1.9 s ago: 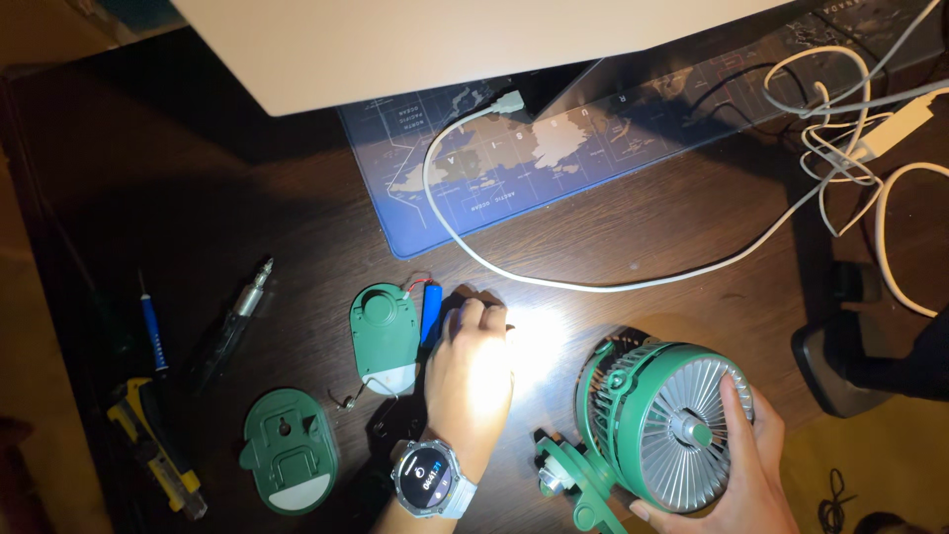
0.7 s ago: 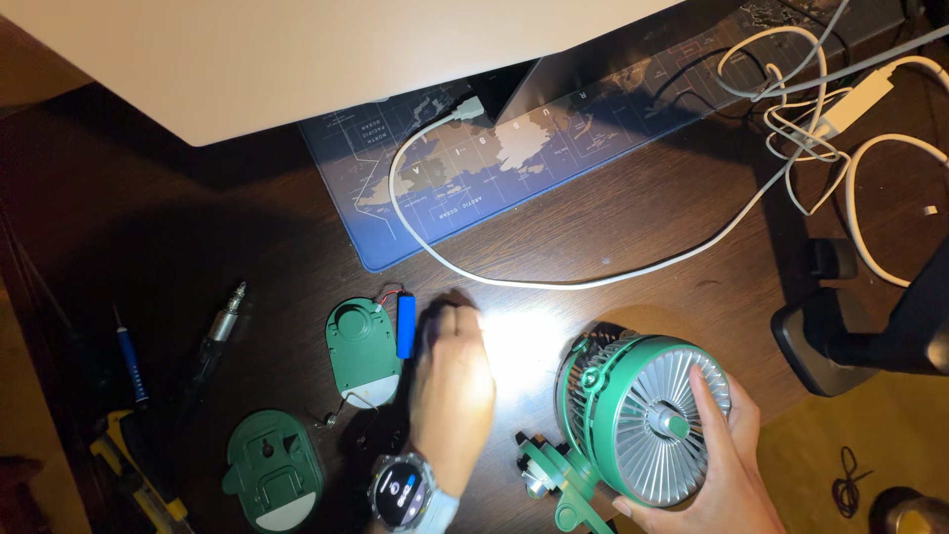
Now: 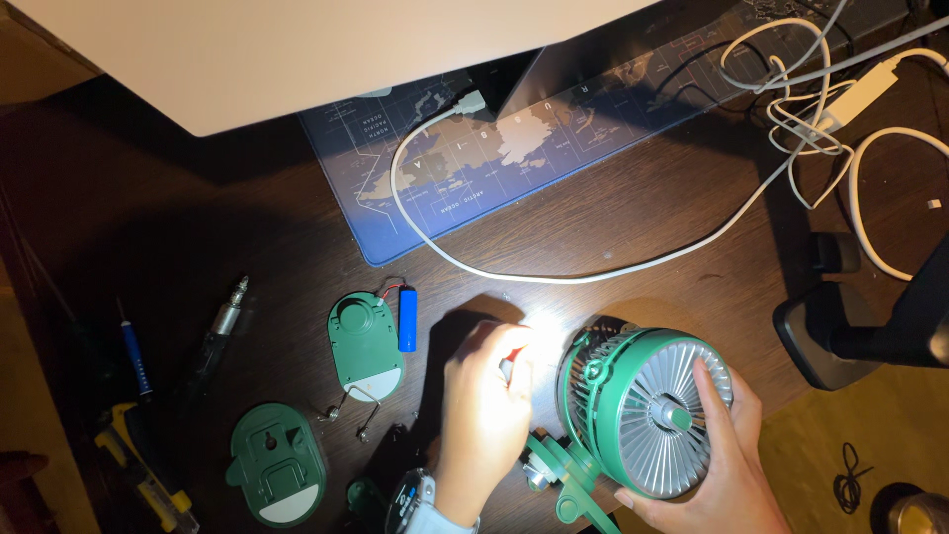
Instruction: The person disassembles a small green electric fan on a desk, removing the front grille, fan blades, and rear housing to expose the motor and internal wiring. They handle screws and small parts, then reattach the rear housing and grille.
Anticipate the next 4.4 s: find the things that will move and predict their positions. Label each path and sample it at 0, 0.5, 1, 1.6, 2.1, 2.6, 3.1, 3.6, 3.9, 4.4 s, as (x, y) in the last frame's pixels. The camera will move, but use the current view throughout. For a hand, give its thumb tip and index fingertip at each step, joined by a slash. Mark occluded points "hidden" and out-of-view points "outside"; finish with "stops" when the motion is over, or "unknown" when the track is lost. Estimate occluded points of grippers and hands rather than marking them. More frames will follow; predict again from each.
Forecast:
left hand: (530, 353)/(529, 337) (448, 291)/(446, 279) (443, 237)/(442, 229) (448, 238)/(444, 233) (480, 287)/(481, 288) (574, 372)/(580, 360) (583, 380)/(589, 366) (575, 375)/(581, 369) (578, 379)/(582, 371) (551, 364)/(562, 357)

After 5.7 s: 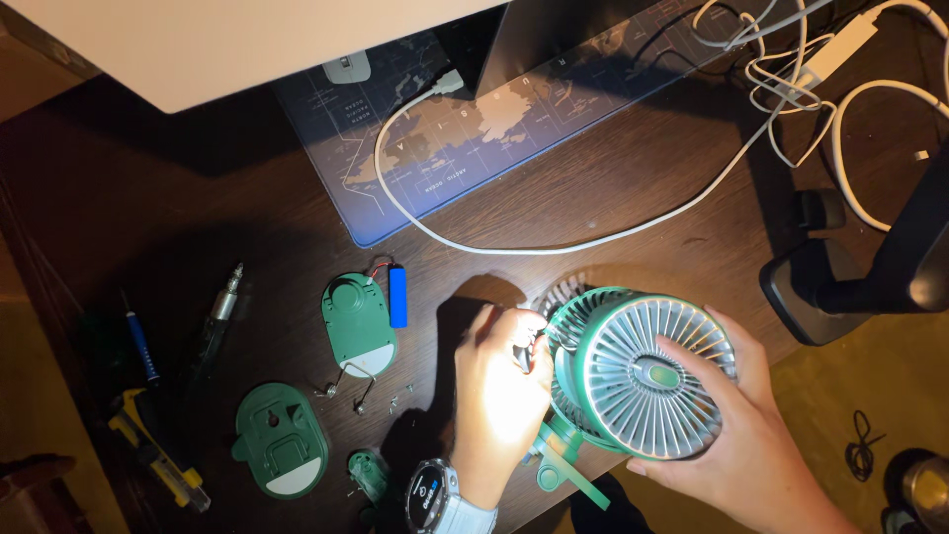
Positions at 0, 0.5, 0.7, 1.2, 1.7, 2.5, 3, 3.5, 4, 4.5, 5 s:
small green electric fan: (638, 375) (641, 380) (648, 380) (638, 375) (627, 359) stops
small silver screw: hidden hidden hidden hidden (573, 399) (614, 420) (618, 409) (605, 405) (563, 445) (517, 440) (428, 472)
left hand: (546, 338)/(539, 325) (569, 344)/(560, 338) (569, 345)/(556, 329) (564, 329)/(558, 314) (559, 402)/(570, 393) (576, 416)/(577, 396) (589, 420)/(589, 403) (584, 427)/(582, 408) (551, 463)/(560, 445) (517, 461)/(533, 435) (436, 479)/(459, 457)
right hand: (634, 465)/(662, 342) (626, 464)/(655, 352) (628, 460)/(663, 351) (628, 459)/(652, 345) (644, 436)/(686, 341) (617, 441)/(624, 418) (624, 455)/(628, 409) (629, 446)/(629, 417) (576, 486)/(581, 463) (522, 471)/(525, 449) (411, 503)/(409, 490)

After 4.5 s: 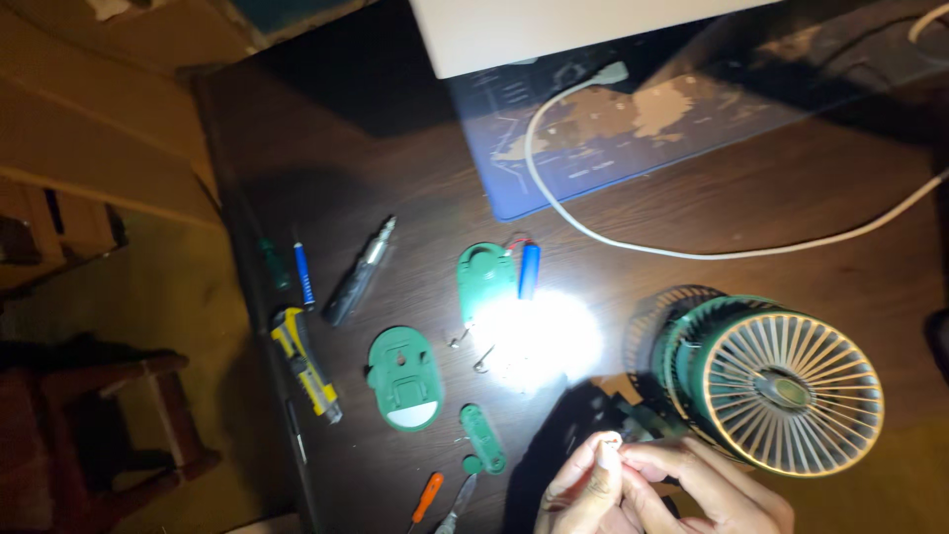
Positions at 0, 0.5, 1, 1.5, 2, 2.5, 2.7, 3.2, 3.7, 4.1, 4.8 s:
small green electric fan: (765, 386) (765, 386) (765, 386) (765, 386) (765, 386) (765, 386) (772, 394) (768, 394) (773, 404) (778, 403) (786, 407)
small silver screw: (612, 441) (517, 451) (448, 430) (413, 438) (420, 434) (382, 459) stops
left hand: (602, 462)/(619, 441) (516, 462)/(541, 446) (450, 439)/(463, 423) (421, 442)/(421, 434) (418, 442)/(410, 431) (545, 439)/(538, 414) (647, 377)/(634, 343) (662, 359)/(667, 333) (724, 414)/(729, 366) (778, 451)/(745, 368) (791, 458)/(739, 350)
right hand: (623, 469)/(633, 448) (515, 473)/(516, 461) (450, 451)/(451, 445) (453, 443)/(457, 441) (444, 440)/(450, 441) (764, 482)/(861, 400) (732, 492)/(827, 344) (716, 468)/(832, 337) (727, 476)/(882, 379) (731, 480)/(869, 380) (726, 481)/(859, 388)

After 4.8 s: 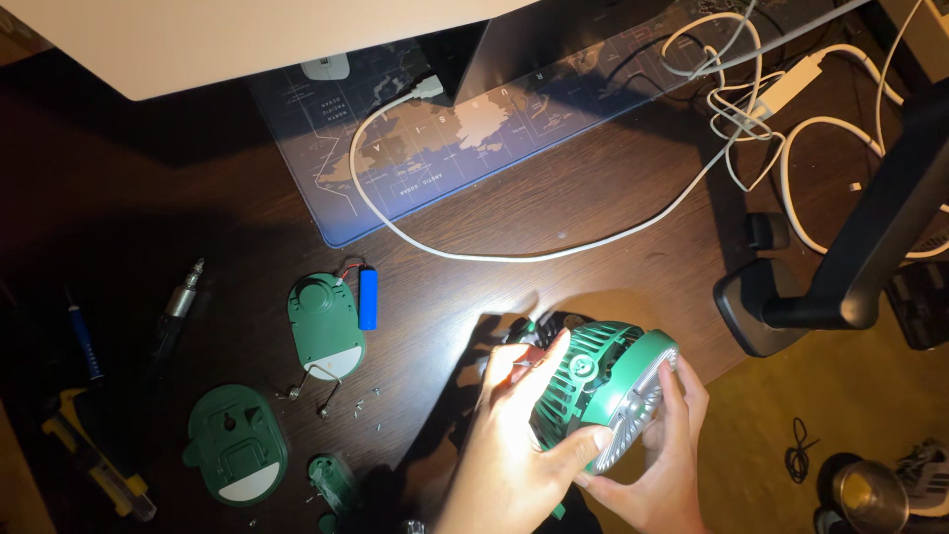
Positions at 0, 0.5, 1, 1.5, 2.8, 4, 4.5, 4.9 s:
left hand: (603, 442)/(562, 346) (600, 429)/(551, 337) (591, 421)/(549, 338) (578, 420)/(550, 332) (604, 433)/(567, 336) (591, 435)/(556, 331) (600, 441)/(559, 332) (600, 436)/(556, 330)
right hand: (573, 467)/(666, 358) (569, 469)/(655, 355) (558, 475)/(644, 354) (552, 465)/(640, 341) (558, 461)/(661, 340) (548, 468)/(643, 341) (557, 471)/(644, 337) (560, 467)/(641, 338)

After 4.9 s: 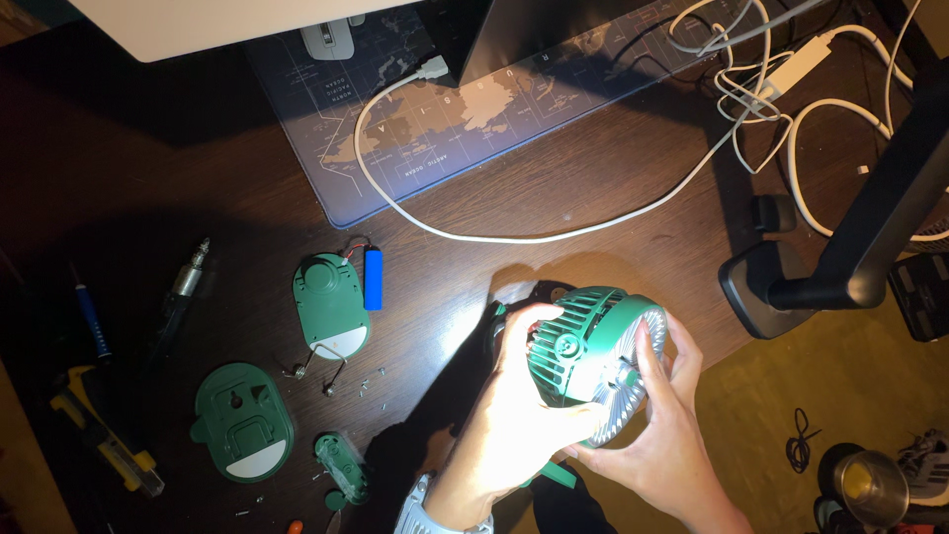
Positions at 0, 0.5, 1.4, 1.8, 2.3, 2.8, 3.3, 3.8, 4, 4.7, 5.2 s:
small green electric fan: (595, 363) (591, 362) (595, 366) (598, 361) (597, 360) (589, 355) (600, 362) (597, 357) (593, 358) (592, 358) (565, 356)
left hand: (602, 416)/(558, 313) (595, 423)/(551, 315) (606, 383)/(571, 301) (592, 362)/(577, 294) (584, 356)/(586, 287) (611, 340)/(572, 281) (616, 358)/(580, 292) (591, 365)/(579, 288) (595, 365)/(568, 288) (597, 362)/(568, 286) (552, 294)/(539, 277)
right hand: (563, 450)/(643, 321) (566, 455)/(637, 316) (666, 333)/(632, 313) (678, 330)/(632, 300) (677, 330)/(634, 298) (664, 330)/(621, 299) (671, 353)/(629, 309) (635, 374)/(619, 303) (604, 375)/(614, 304) (596, 367)/(614, 303) (630, 340)/(614, 290)

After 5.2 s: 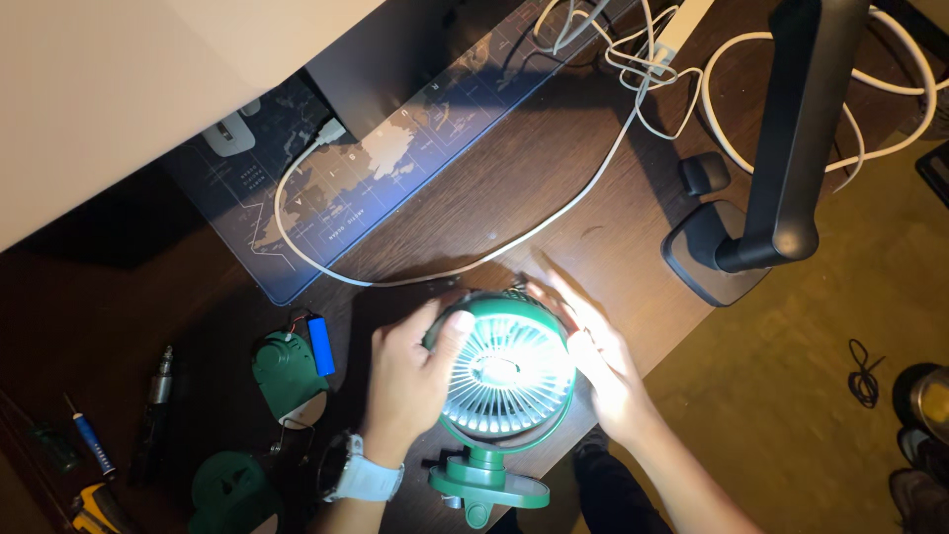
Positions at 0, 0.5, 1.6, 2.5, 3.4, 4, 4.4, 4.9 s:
small green electric fan: (500, 371) (463, 353) (468, 364) (467, 371) (468, 375) (454, 367) (449, 376) (465, 377)
left hand: (463, 318)/(461, 299) (355, 307)/(405, 310) (396, 291)/(433, 284) (490, 421)/(477, 314) (489, 423)/(472, 317) (456, 394)/(451, 307) (475, 308)/(458, 273) (483, 302)/(466, 291)
right hand: (561, 340)/(548, 289) (492, 418)/(528, 314) (521, 417)/(529, 325) (499, 448)/(507, 335) (501, 448)/(503, 341) (486, 440)/(485, 325) (491, 412)/(498, 335) (502, 433)/(497, 299)

